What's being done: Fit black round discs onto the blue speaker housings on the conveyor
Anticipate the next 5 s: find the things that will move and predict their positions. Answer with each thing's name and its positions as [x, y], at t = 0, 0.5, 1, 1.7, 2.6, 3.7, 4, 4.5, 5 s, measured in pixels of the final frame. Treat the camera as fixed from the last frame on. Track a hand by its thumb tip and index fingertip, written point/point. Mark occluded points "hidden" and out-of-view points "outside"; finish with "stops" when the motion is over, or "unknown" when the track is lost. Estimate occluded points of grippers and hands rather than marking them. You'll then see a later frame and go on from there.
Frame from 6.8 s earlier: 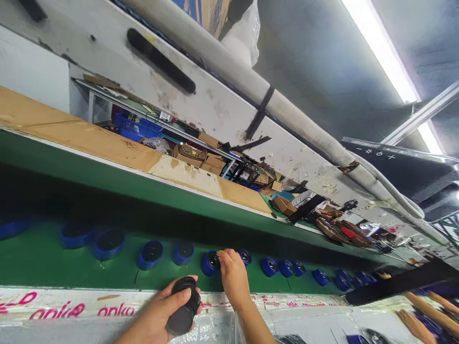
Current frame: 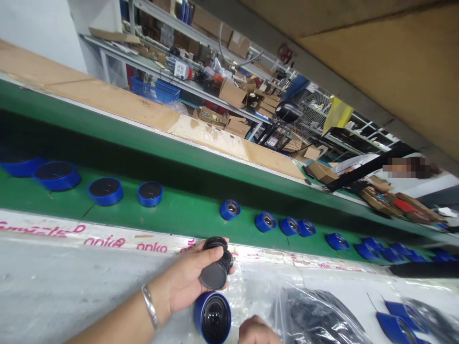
stack of black round discs: [216, 264] [213, 257] [163, 200] [158, 188] [103, 172] [106, 174] [120, 175] [143, 180] [149, 185]
blue speaker housing: [213, 316] [213, 316] [203, 235] hidden [6, 163] stops
black round disc: hidden hidden hidden [89, 179] [137, 179] [119, 177] [25, 156] stops
left hand: [223, 249]/[226, 241] [217, 242]/[219, 234] [157, 186]/[164, 180] [157, 182]/[164, 174] [89, 167]/[97, 157] [95, 169]/[100, 159] [107, 167]/[114, 159] [141, 175]/[148, 166] [149, 181]/[158, 170]

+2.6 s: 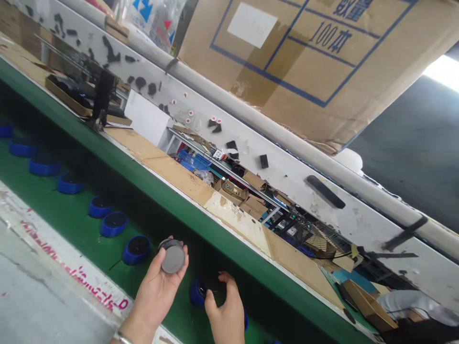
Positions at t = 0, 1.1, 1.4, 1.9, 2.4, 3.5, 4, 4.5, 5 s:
stack of black round discs: [171, 256] [173, 258] [180, 262] [195, 274] [198, 281] [200, 280] [197, 278] [192, 272] [178, 259]
black round disc: [214, 291] [196, 279] [176, 265] stops
black round disc: hidden hidden hidden [202, 283] [206, 293] [203, 294] [201, 299] [191, 299] [203, 286]
left hand: [167, 250]/[171, 240] [169, 253]/[171, 242] [178, 255]/[178, 243] [199, 272]/[199, 256] [202, 279]/[205, 263] [200, 285]/[204, 262] [198, 279]/[198, 258] [198, 270]/[190, 252] [177, 256]/[174, 240]
right hand: [214, 293]/[220, 278] [198, 287]/[195, 274] [207, 282]/[208, 268] [200, 296]/[207, 267] [207, 306]/[209, 276] [218, 290]/[214, 295] [213, 299]/[210, 304] [185, 313]/[198, 286] [202, 287]/[205, 268]

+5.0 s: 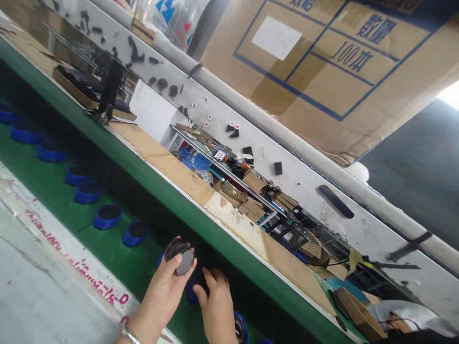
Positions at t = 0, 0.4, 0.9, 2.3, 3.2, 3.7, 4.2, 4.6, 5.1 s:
stack of black round discs: [180, 257] [180, 257] [181, 258] [202, 280] [179, 259] [182, 259] stops
black round disc: [202, 285] [195, 281] [196, 281] [168, 251] stops
black round disc: hidden hidden hidden [219, 302] [213, 299] [214, 297] [209, 300] [207, 297] [202, 294]
left hand: [179, 254]/[177, 238] [179, 254]/[177, 239] [181, 254]/[179, 240] [205, 278]/[207, 264] [179, 255]/[182, 243] [180, 256]/[183, 245] stops
right hand: [200, 286]/[204, 268] [194, 284]/[197, 267] [193, 284]/[198, 265] [215, 311]/[220, 291] [211, 289]/[217, 277] [214, 287]/[220, 270] [208, 309]/[212, 285] [205, 308]/[211, 281] [202, 305]/[209, 286]

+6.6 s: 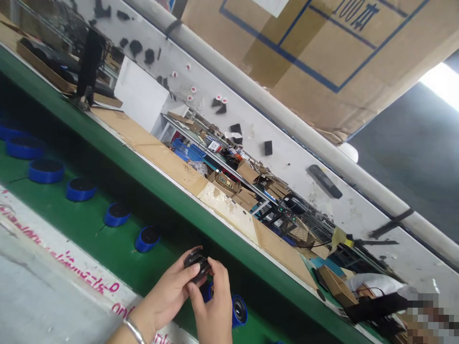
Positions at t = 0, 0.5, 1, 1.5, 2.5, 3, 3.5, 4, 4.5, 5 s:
stack of black round discs: [195, 265] [189, 258] [188, 257] [194, 263] [194, 262] [181, 249] stops
black round disc: [202, 271] [216, 290] [210, 286] [205, 281] [192, 265] stops
black round disc: hidden hidden hidden [203, 266] [208, 266] [209, 266] [226, 263] [217, 288] [210, 285] [206, 280]
left hand: [198, 264]/[201, 250] [189, 254]/[191, 243] [189, 254]/[191, 244] [197, 263]/[200, 251] [192, 259]/[194, 249] [177, 247]/[181, 238] stops
right hand: [195, 284]/[209, 261] [215, 291]/[222, 274] [208, 291]/[216, 276] [199, 284]/[213, 261] [235, 291]/[233, 284] [209, 280]/[203, 268] [224, 267]/[224, 259] [216, 297]/[221, 279] [210, 298]/[214, 277] [206, 285]/[208, 270]

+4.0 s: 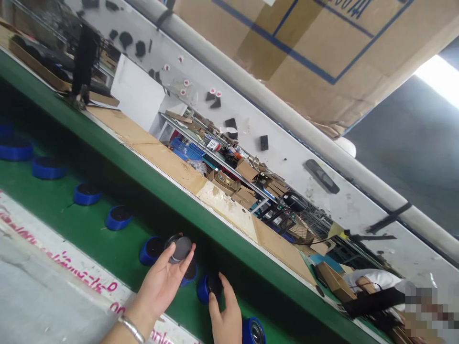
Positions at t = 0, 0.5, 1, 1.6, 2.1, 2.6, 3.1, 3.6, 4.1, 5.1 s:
stack of black round discs: [179, 248] [179, 247] [180, 248] [203, 279] [210, 297] [210, 294] [210, 294] [210, 293] [216, 308] [218, 306]
black round disc: [215, 285] [208, 281] [204, 277] [208, 279] [213, 281] stops
black round disc: hidden hidden hidden [211, 283] [260, 316] [244, 319] [236, 318] [232, 314] hidden hidden
black round disc: hidden hidden hidden hidden hidden hidden hidden hidden [221, 313] outside
left hand: [176, 246]/[180, 237] [175, 246]/[179, 237] [176, 246]/[180, 238] [206, 281]/[212, 265] [214, 296]/[220, 285] [214, 294]/[219, 282] [214, 295]/[219, 283] [213, 293]/[218, 282] [219, 297]/[230, 296] [214, 292]/[222, 292]
right hand: [215, 294]/[220, 276] [209, 295]/[213, 274] [204, 282]/[207, 267] [204, 291]/[213, 267] [253, 319]/[258, 306] [244, 319]/[248, 309] [231, 319]/[236, 306] [230, 316]/[233, 304] [212, 327]/[226, 303] outside

